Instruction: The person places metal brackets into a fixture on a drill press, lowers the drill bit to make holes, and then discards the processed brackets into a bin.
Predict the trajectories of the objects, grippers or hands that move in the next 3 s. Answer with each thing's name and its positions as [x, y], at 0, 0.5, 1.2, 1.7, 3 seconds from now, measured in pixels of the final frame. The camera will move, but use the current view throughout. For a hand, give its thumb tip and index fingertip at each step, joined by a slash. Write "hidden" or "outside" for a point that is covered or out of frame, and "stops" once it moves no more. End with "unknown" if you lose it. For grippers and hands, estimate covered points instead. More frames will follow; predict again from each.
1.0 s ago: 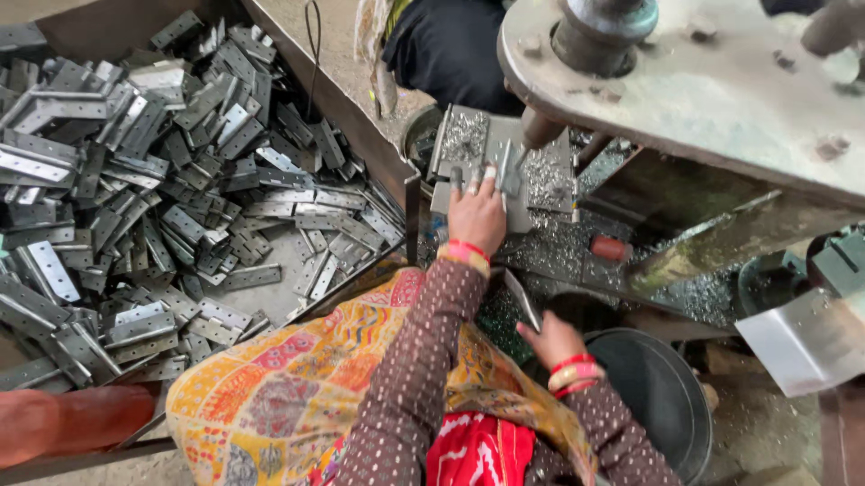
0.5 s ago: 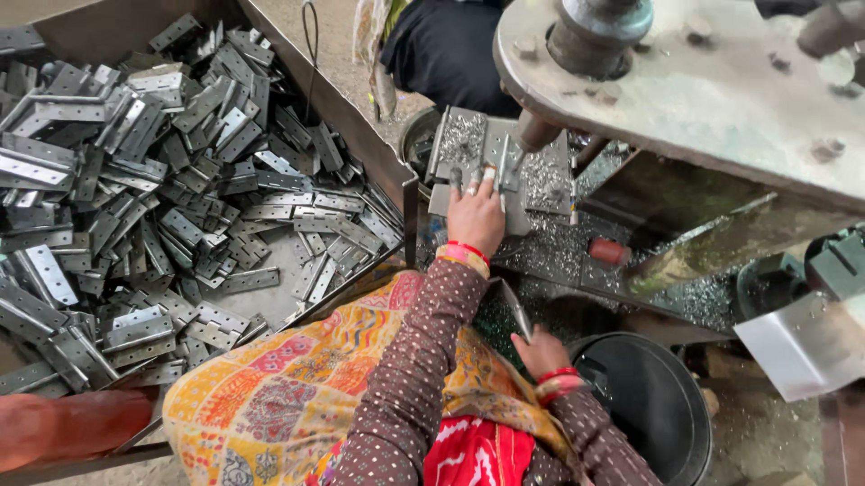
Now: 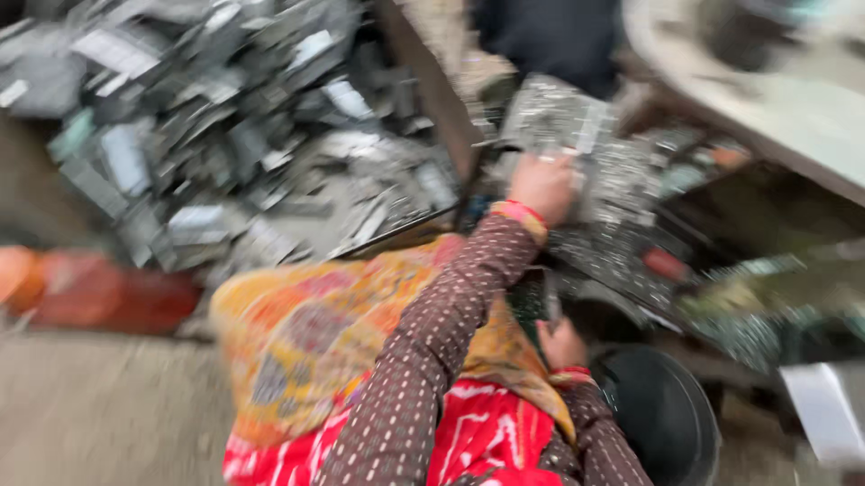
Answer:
metal drill press lever: [551, 297] [578, 284] [583, 285] [566, 297] [566, 303]
steel hinge bracket: hidden [204, 223] [208, 221] [388, 180] [596, 173]
left hand: [562, 192]/[559, 196] [293, 199]/[293, 197] [232, 218]/[218, 215] [384, 209]/[393, 178] [578, 199]/[576, 185]
right hand: [539, 320]/[552, 325] [566, 312]/[579, 324] [570, 313]/[591, 331] [558, 322]/[575, 328] [558, 328]/[577, 334]

